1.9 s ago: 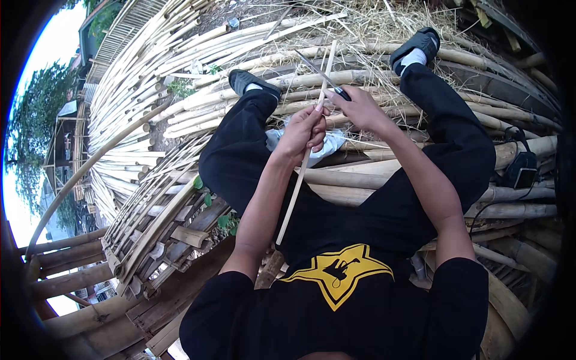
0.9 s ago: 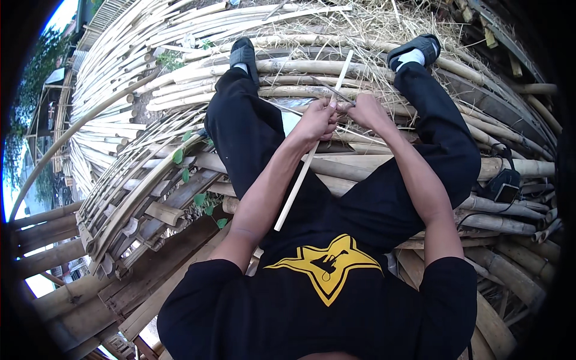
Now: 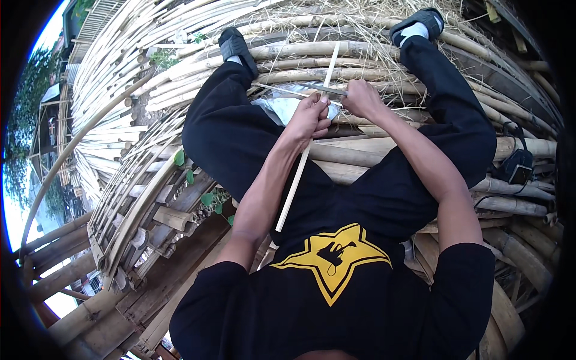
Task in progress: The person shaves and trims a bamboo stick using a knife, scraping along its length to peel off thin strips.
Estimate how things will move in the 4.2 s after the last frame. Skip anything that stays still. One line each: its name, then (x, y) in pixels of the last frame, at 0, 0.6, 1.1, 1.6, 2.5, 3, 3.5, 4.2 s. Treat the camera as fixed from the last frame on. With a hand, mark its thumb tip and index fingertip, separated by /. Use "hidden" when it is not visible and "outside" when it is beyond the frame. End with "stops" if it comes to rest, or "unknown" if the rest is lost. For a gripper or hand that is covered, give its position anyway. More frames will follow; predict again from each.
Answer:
thin flat bamboo stick: (310, 139) (297, 142) (309, 133) (310, 139) (312, 137) (312, 143) (308, 155) (311, 138)
black-handled knife: (336, 91) (388, 65) (334, 81) (338, 87) (337, 87) (356, 66) (362, 73) (352, 52)
left hand: (328, 96)/(328, 105) (313, 104)/(315, 112) (322, 88)/(328, 97) (327, 93)/(329, 103) (327, 93)/(331, 98) (328, 95)/(332, 101) (331, 108)/(333, 116) (327, 93)/(333, 100)
right hand: (348, 97)/(354, 98) (393, 74)/(395, 74) (344, 90)/(349, 89) (348, 94)/(352, 91) (347, 96)/(355, 97) (366, 78)/(370, 77) (368, 80)/(371, 80) (336, 56)/(341, 72)

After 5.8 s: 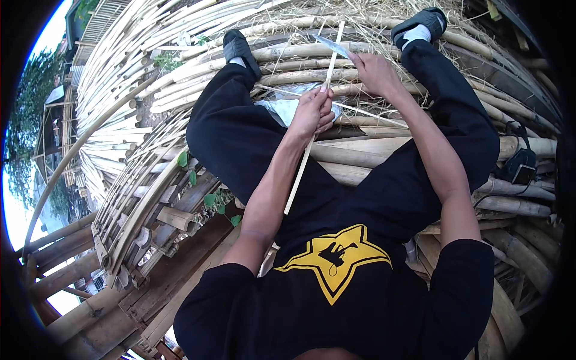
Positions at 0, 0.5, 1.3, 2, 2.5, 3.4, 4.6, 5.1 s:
black-handled knife: (346, 53) (347, 57) (351, 50) (347, 53) (349, 55) (337, 72) (342, 71) (342, 72)
right hand: (350, 55)/(360, 65) (347, 64)/(360, 75) (354, 54)/(364, 69) (350, 61)/(360, 74) (352, 59)/(361, 75) (340, 75)/(355, 89) (339, 70)/(354, 82) (339, 71)/(352, 84)

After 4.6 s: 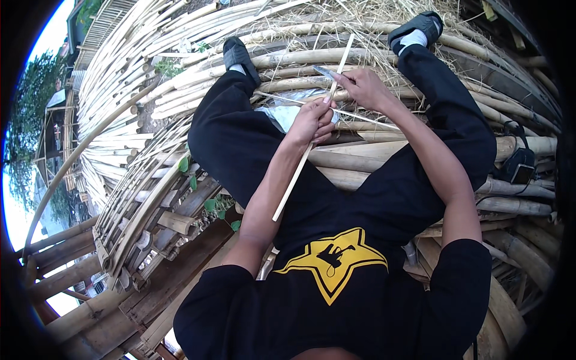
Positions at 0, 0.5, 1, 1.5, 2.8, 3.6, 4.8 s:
black-handled knife: (337, 77) (338, 78) (334, 81) (337, 85) (341, 70) (349, 68) (340, 80)
left hand: (327, 98)/(334, 107) (326, 98)/(335, 108) (325, 97)/(333, 107) (326, 100)/(334, 109) (315, 91)/(323, 103) (332, 96)/(340, 97) (329, 101)/(338, 99)
right hand: (335, 76)/(350, 87) (335, 77)/(348, 89) (334, 79)/(345, 90) (332, 83)/(351, 98) (341, 71)/(365, 97) (350, 70)/(355, 74) (342, 76)/(347, 80)

